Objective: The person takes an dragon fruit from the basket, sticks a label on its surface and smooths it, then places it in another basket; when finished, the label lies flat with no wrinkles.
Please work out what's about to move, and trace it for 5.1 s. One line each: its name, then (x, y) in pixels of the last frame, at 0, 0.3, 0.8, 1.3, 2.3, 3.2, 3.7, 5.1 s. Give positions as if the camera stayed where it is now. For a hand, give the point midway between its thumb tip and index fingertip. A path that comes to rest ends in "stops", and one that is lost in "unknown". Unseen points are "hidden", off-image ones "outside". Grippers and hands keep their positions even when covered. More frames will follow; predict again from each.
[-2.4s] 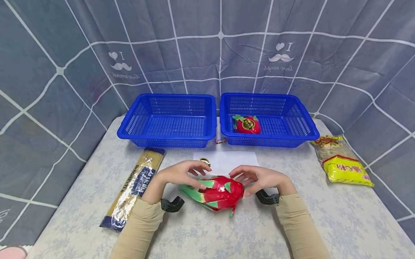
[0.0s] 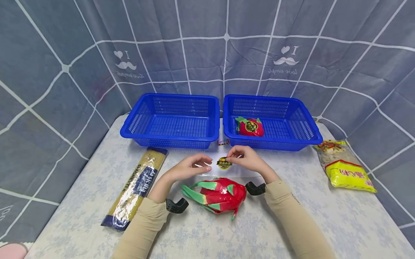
large red dragon fruit with green tips: (221, 196) (221, 196) (221, 195) (219, 179) stops
round black and gold sticker label: (224, 163) (235, 165) (239, 166) (239, 163) (227, 171) (226, 168) stops
left hand: (208, 166) (216, 177) (218, 191) (216, 180) (217, 176) (217, 172) (221, 170) (220, 165)
right hand: (226, 160) (236, 162) (240, 162) (240, 160) (229, 166) (228, 165) (223, 168) (221, 167)

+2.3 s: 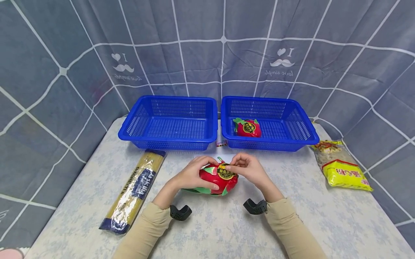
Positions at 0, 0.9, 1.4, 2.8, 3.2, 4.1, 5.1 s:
left hand: (216, 177) (216, 173) (219, 171) (218, 166) (217, 165) (216, 168) (215, 170)

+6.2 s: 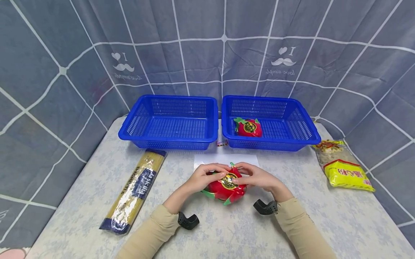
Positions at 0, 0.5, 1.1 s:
large red dragon fruit with green tips: (226, 184) (251, 172) (284, 115)
round black and gold sticker label: (230, 181) (262, 169) (289, 119)
left hand: (224, 174) (213, 157) (229, 143)
right hand: (229, 176) (261, 163) (296, 118)

